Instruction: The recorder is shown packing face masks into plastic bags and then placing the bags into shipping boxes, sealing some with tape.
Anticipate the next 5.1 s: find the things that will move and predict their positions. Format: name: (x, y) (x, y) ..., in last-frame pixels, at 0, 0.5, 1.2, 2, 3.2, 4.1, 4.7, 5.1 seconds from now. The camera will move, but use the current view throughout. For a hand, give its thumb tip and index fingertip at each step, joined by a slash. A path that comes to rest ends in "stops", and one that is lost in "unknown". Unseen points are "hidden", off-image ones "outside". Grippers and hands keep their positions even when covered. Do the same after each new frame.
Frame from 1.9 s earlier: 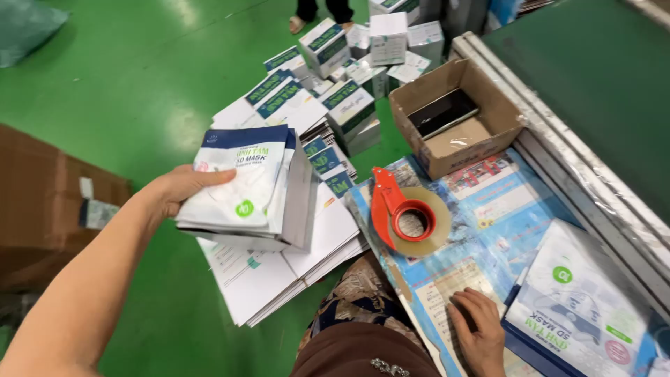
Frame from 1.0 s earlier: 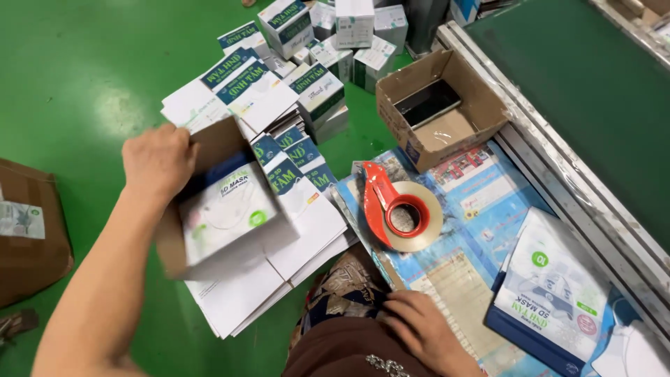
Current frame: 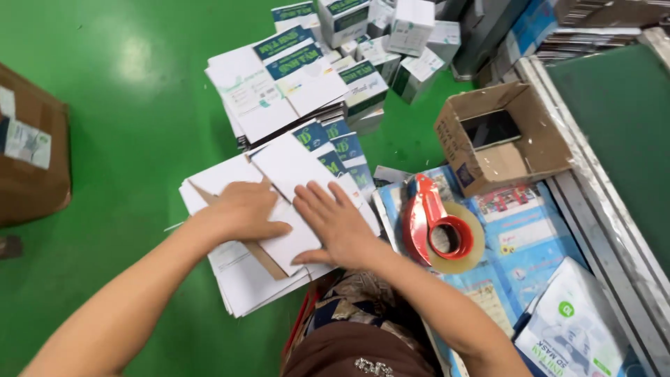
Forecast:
white cardboard box: (283, 204) (291, 203) (286, 203) (276, 227) (273, 215) (250, 195) outside outside
red tape dispenser: (438, 228) (438, 228) (394, 203) (322, 202) (294, 185) (393, 206) (431, 201) (431, 201)
left hand: (285, 226)/(272, 207) (288, 152)/(254, 142) (285, 154)/(250, 164) (256, 138)/(274, 153) (239, 186)/(241, 169) (218, 172)/(216, 178) (217, 11)/outside (523, 202)/(542, 161)
right hand: (296, 261)/(301, 196) (366, 241)/(369, 213) (447, 226)/(425, 203) (366, 229)/(353, 210) (285, 170)/(291, 157) (365, 241)/(378, 203) (422, 281)/(440, 256) (564, 285)/(612, 281)

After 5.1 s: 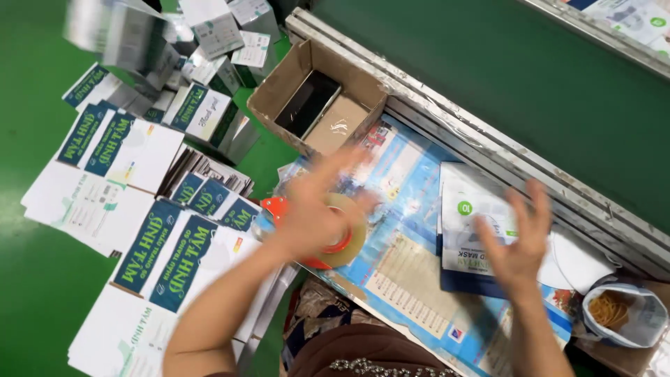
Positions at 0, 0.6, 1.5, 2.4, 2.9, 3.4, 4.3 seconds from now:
stack of white masks: hidden outside outside outside outside (474, 312) (455, 365)
left hand: (375, 202)/(366, 154) (400, 256)/(400, 244) (411, 241)/(410, 234) (442, 300)/(453, 247) (434, 299)/(447, 248) (406, 314)/(423, 275) (406, 353)/(425, 348)
right hand: (478, 219)/(509, 193) (569, 161)/(622, 139) (559, 167)/(599, 146) (592, 167)/(662, 129) (621, 193)/(635, 172) (417, 336)/(442, 291) (416, 353)/(426, 314)

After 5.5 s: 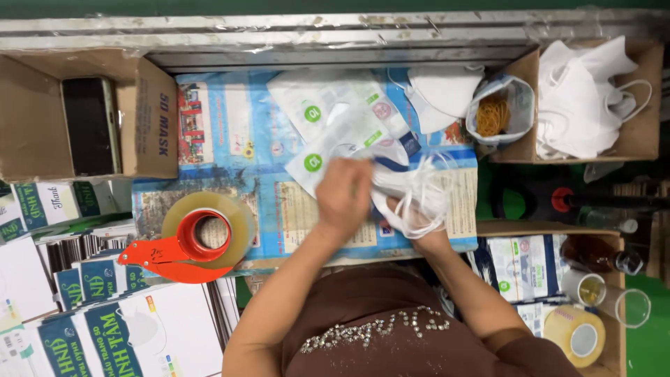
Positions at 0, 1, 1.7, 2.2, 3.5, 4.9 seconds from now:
white and blue mask pouch: (345, 157) (375, 245) (366, 218) (372, 236) (202, 146) (216, 134)
stack of white masks: outside outside outside outside outside (369, 224)
left hand: (364, 162)/(360, 161) (380, 224)/(365, 169) (346, 198)/(338, 191) (369, 229)/(362, 224) (264, 175)/(240, 150) (331, 236)/(325, 187)
right hand: (397, 205)/(394, 186) (388, 246)/(382, 240) (401, 228)/(405, 227) (394, 245)/(395, 236) (348, 167)/(349, 110) (395, 243)/(381, 206)

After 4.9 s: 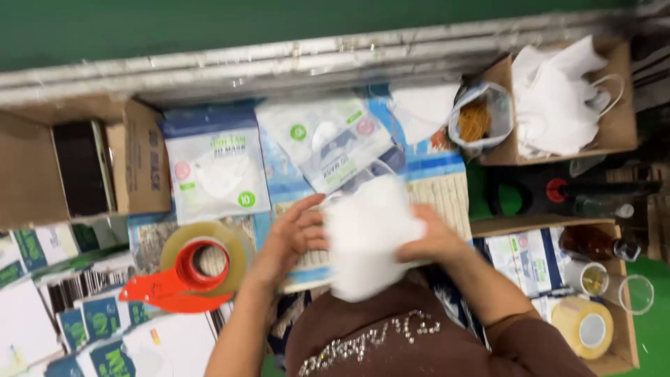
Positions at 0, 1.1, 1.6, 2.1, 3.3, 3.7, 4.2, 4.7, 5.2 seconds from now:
stack of white masks: (368, 238) (431, 193) (425, 189) (420, 185) (390, 245) hidden hidden hidden hidden
white and blue mask pouch: (330, 141) (330, 141) (332, 135) (329, 133) (348, 188) (356, 225) (387, 248) (364, 231) (230, 147)
left hand: (332, 255)/(323, 206) (346, 201)/(348, 186) (367, 185)/(364, 181) (366, 172)/(364, 169) (380, 232)/(361, 209) (402, 253)/(399, 246) (378, 238)/(374, 225) (339, 213)/(328, 209) (226, 165)/(214, 149)
right hand: (395, 256)/(378, 220) (402, 211)/(397, 190) (398, 202)/(394, 185) (398, 200)/(401, 179) (393, 225)/(394, 196) (382, 231)/(373, 212) (402, 232)/(397, 214) (396, 246)/(403, 245) (335, 112)/(341, 70)

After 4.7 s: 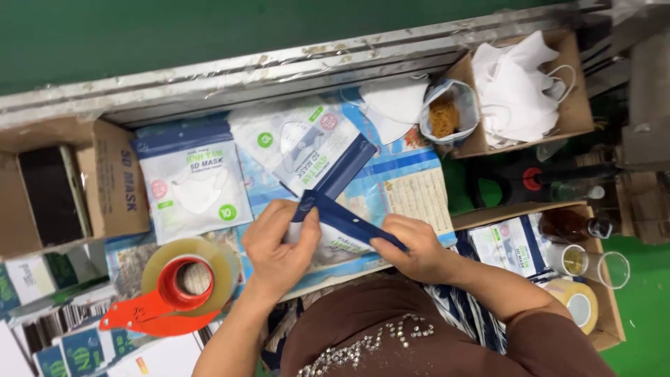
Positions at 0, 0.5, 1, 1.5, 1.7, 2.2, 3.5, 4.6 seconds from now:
white and blue mask pouch: (340, 230) (207, 159) (192, 156) (164, 166) stops
stack of white masks: hidden outside outside (293, 217) (313, 237) (328, 242) (382, 159) hidden
white and blue mask pouch: (309, 147) (309, 147) (309, 147) (309, 147) (309, 147) (309, 147) (296, 136) (341, 212)
left hand: (315, 214)/(304, 211) (204, 177)/(192, 162) (218, 201)/(186, 181) (296, 215)/(287, 185) (327, 250)/(318, 219) (340, 257)/(331, 229) (336, 177)/(336, 177) (383, 239)/(376, 219)
right hand: (376, 244)/(384, 242) (305, 117)/(307, 76) outside (322, 245)/(294, 187) (341, 245)/(324, 207) (345, 249)/(341, 215) (362, 175)/(356, 160) (372, 213)/(371, 207)

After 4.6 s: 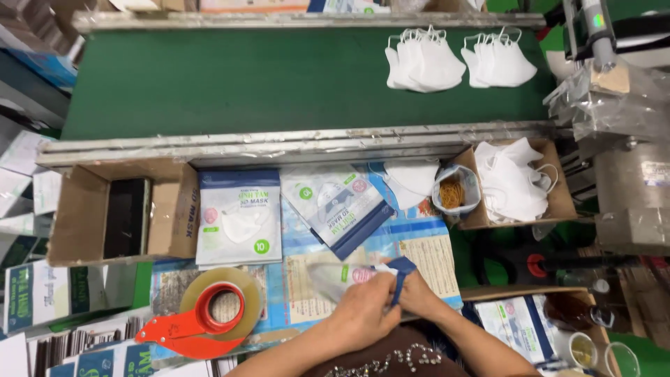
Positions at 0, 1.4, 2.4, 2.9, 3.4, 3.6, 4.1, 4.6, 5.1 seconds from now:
white and blue mask pouch: (361, 281) (293, 232) (256, 224) stops
stack of white masks: (424, 63) (424, 63) (325, 198) (377, 282) (368, 308) (380, 312) (412, 249) (408, 246) (395, 248)
white and blue mask pouch: (337, 207) (337, 207) (337, 207) (337, 207) (337, 207) (337, 207) (347, 211) (354, 205) (344, 192)
left hand: (396, 308)/(391, 289) (275, 232)/(250, 214) (328, 218)/(315, 195) (328, 297)/(340, 258) (361, 316)/(364, 294) (367, 324)/(381, 302) (348, 254)/(349, 251) (354, 238)/(353, 236) (359, 228)/(356, 227)
right hand: (384, 291)/(383, 285) (355, 222)/(355, 213) (361, 228)/(346, 205) (381, 305)/(368, 276) (365, 322)/(361, 288) (368, 320)/(362, 278) (394, 261)/(385, 254) (390, 259)/(385, 246) (380, 256)/(376, 238)

